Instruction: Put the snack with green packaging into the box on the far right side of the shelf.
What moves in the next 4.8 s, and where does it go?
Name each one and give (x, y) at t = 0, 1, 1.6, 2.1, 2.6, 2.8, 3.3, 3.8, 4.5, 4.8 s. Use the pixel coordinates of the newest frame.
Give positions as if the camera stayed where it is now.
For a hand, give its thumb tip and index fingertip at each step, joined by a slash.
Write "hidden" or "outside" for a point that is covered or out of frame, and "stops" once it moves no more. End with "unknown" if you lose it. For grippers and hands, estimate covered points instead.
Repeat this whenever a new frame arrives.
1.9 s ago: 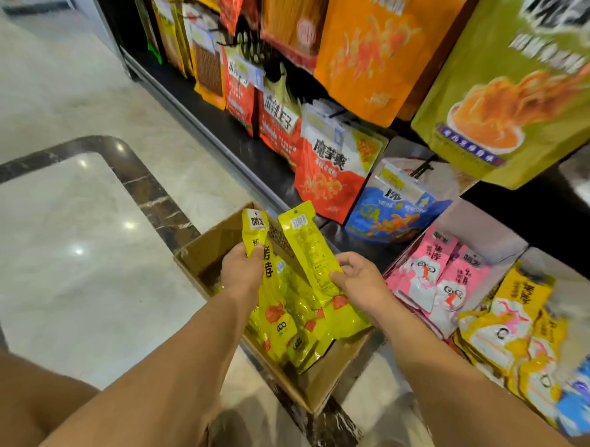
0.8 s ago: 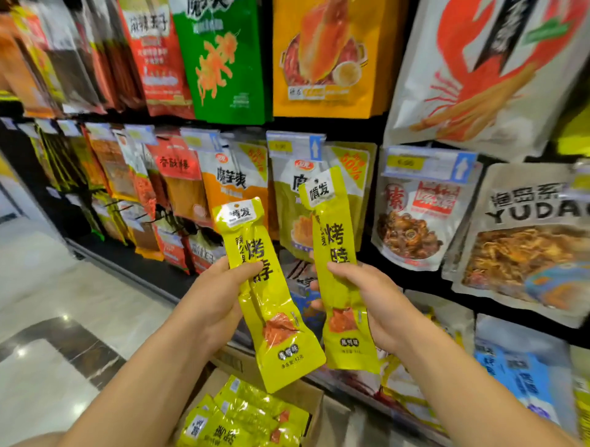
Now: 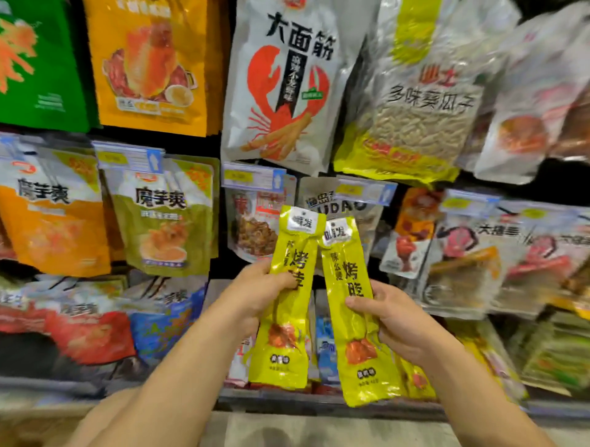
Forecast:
yellow-green snack packet: (288, 300) (521, 397) (453, 342) (434, 342) (435, 339) (429, 330) stops
yellow-green snack packet: (355, 312) (559, 416) (492, 377) (471, 382) (467, 390) (457, 385) (402, 363) (383, 354) (385, 349) (385, 349)
left hand: (294, 286)/(301, 276) (450, 383)/(445, 384) (420, 349)/(409, 344) (410, 346)/(391, 342) (411, 350)/(390, 340) (401, 344)/(390, 334) (373, 336)/(364, 317) (370, 336)/(362, 318) (384, 334)/(370, 317) (373, 314)/(359, 295)
right hand: (345, 302)/(336, 290) (546, 398)/(536, 390) (480, 360)/(484, 363) (466, 370)/(462, 367) (462, 379)/(458, 375) (450, 371)/(446, 370) (398, 347)/(405, 349) (386, 349)/(395, 346) (404, 355)/(411, 346) (403, 340)/(413, 325)

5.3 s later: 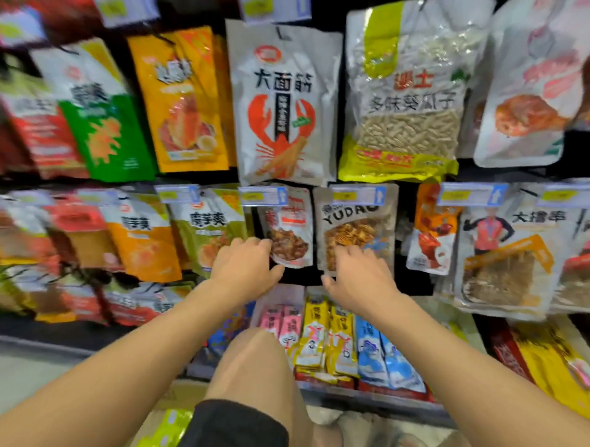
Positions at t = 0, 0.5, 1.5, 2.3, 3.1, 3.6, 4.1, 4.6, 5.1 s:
yellow-green snack packet: hidden outside outside outside outside outside (97, 395) (107, 311) (171, 235)
yellow-green snack packet: hidden hidden (188, 422) (188, 422) (203, 425) (175, 418) (154, 365) (168, 302) (239, 243)
left hand: (284, 263)/(268, 243) (147, 282)/(128, 264) (150, 429)/outside (189, 446)/outside outside (136, 428)/(130, 425) (96, 387)/(95, 380) (106, 312)/(104, 302) (171, 240)/(169, 227)
right hand: (322, 272)/(337, 249) (179, 281)/(198, 250) (166, 410)/(175, 388) (202, 436)/(212, 415) outside (196, 417)/(191, 414) (162, 370)/(151, 367) (145, 311)/(152, 307) (221, 238)/(229, 241)

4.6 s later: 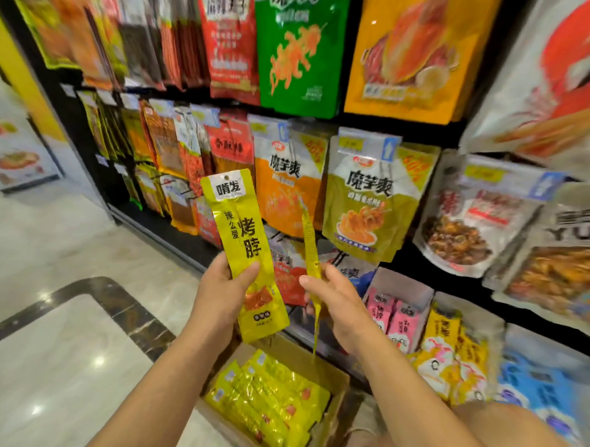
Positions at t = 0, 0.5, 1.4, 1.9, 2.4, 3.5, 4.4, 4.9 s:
yellow-green snack packet: (245, 255) (365, 197) outside outside outside outside stops
yellow-green snack packet: (313, 272) (468, 243) outside outside outside outside outside outside
left hand: (257, 264)/(256, 252) (375, 213)/(375, 194) outside outside outside outside outside/(588, 395) outside
right hand: (297, 278)/(299, 273) (470, 236)/(451, 235) outside outside outside outside outside outside

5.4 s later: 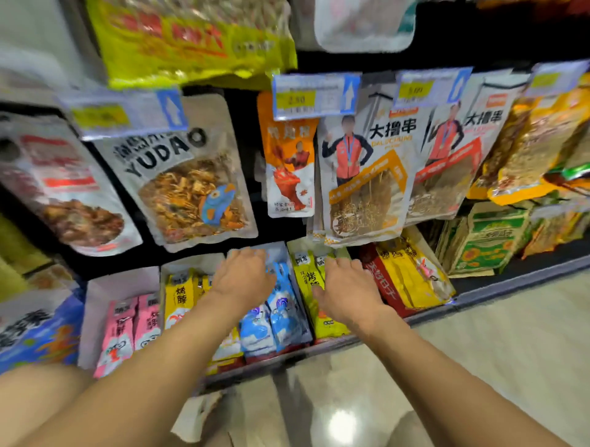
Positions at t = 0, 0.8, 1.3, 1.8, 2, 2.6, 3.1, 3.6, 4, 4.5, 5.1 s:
left hand: (275, 271)/(261, 252) outside outside outside outside outside outside outside outside outside outside
right hand: (314, 283)/(328, 264) (24, 278)/(65, 219) outside outside outside outside outside outside outside outside outside

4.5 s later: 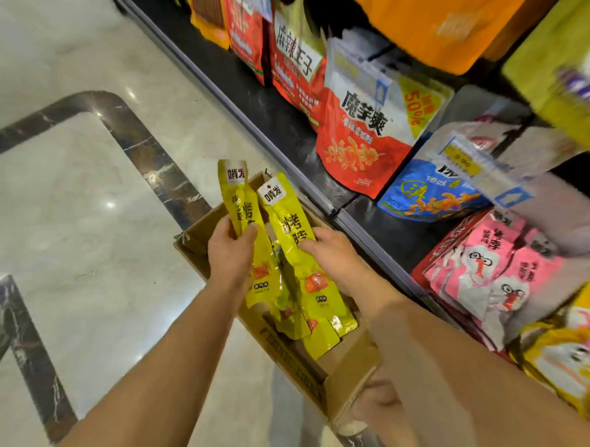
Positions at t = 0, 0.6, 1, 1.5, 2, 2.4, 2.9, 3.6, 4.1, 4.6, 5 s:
yellow-green snack packet: (251, 235) (223, 74) hidden hidden hidden hidden hidden outside outside outside outside
yellow-green snack packet: (302, 253) (362, 141) hidden hidden hidden hidden hidden outside outside outside outside
left hand: (255, 223)/(253, 216) (245, 71)/(243, 47) unknown
right hand: (298, 246)/(294, 248) (361, 134)/(350, 117) unknown

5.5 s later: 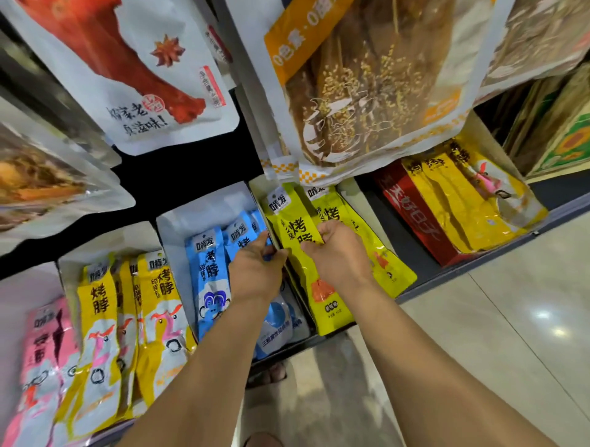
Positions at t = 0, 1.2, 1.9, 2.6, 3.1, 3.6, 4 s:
yellow-green snack packet: (306, 256) (279, 346) hidden hidden hidden hidden hidden
left hand: (283, 246)/(262, 229) (163, 292)/(131, 229) unknown
right hand: (304, 239)/(320, 224) (276, 319)/(332, 242) unknown

